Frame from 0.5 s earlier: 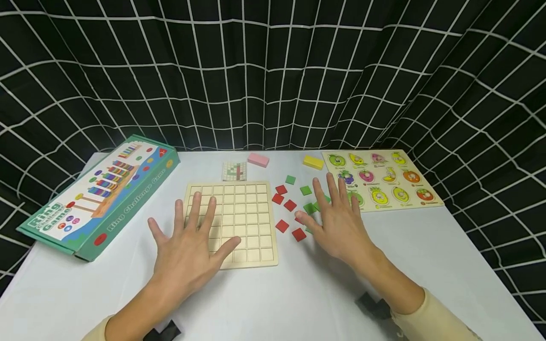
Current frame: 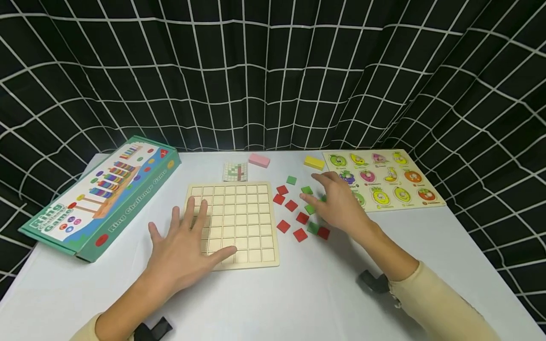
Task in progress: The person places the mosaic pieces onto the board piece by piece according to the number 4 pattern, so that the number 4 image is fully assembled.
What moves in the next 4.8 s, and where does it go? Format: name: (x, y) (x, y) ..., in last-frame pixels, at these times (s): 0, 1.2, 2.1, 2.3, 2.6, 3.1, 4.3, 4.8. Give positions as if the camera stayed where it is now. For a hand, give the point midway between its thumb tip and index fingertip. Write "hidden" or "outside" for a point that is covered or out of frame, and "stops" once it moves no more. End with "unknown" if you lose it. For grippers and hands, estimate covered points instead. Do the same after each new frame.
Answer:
green square mosaic tile: (292, 180) (291, 180) (290, 180) (289, 180) (283, 179) (269, 180) (242, 189) (242, 190)
left hand: (223, 224) (202, 240) (206, 242) unknown
right hand: (312, 186) (297, 181) (296, 181) (295, 181) (289, 179) (274, 179) (249, 189) (248, 191)

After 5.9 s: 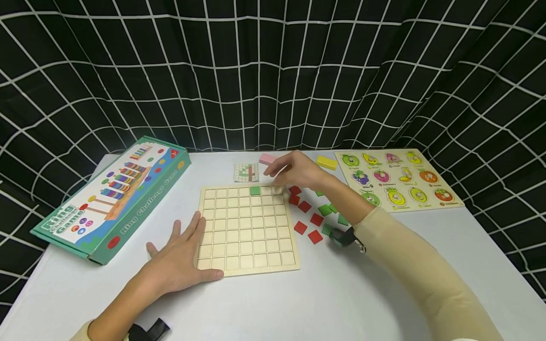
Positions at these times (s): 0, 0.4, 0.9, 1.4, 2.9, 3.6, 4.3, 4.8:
green square mosaic tile: (340, 201) (340, 201) (340, 201) (340, 201) (330, 194) (295, 194) (264, 198) (253, 200)
right hand: (276, 179) (297, 178) (328, 189) (342, 198) (334, 194) (299, 195) (269, 198) (259, 200)

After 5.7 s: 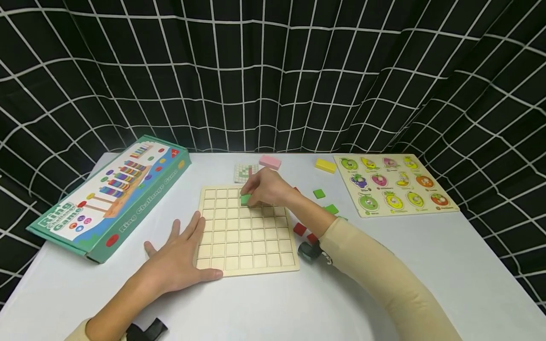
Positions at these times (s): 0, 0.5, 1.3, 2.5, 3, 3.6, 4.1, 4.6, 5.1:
right hand: (252, 200) (253, 202) (252, 203) (253, 203) (259, 189) (299, 179) (321, 183) (322, 191) (324, 195)

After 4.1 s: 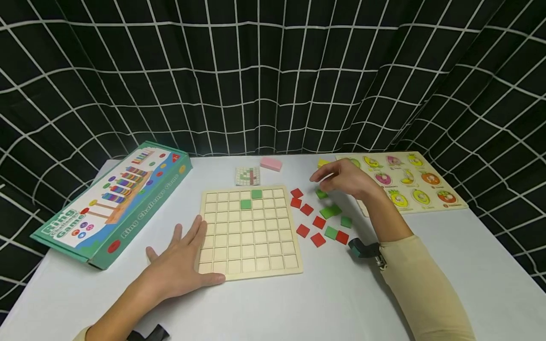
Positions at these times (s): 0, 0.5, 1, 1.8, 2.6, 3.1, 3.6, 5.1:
bright green square mosaic tile: (322, 194) (322, 194) (322, 194) (321, 195) (314, 191) (301, 190) (276, 192) (236, 213)
right hand: (322, 183) (324, 192) (326, 196) (326, 196) (320, 191) (307, 189) (283, 193) (244, 214)

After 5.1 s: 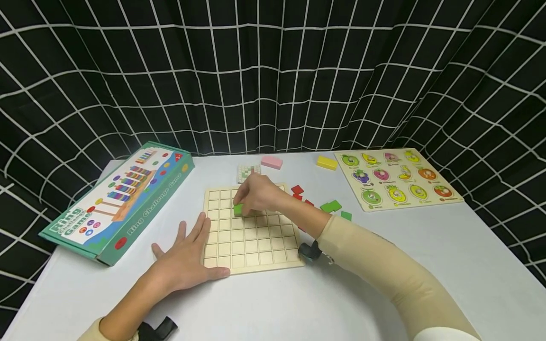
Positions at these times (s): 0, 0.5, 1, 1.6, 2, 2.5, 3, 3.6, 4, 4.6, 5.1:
right hand: (247, 210) (243, 212) (244, 212) (243, 213) (247, 201) (268, 192) (298, 184) (325, 190) (335, 197) (340, 205) (341, 203)

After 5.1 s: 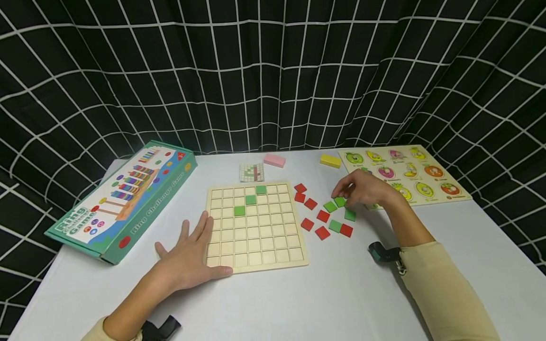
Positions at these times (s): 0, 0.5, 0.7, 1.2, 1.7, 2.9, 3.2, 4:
bright green square mosaic tile: (340, 202) (339, 200) (338, 199) (338, 199) (336, 199) (309, 195) (296, 196) (257, 210)
right hand: (345, 202) (342, 201) (342, 200) (340, 200) (339, 199) (313, 194) (299, 196) (261, 211)

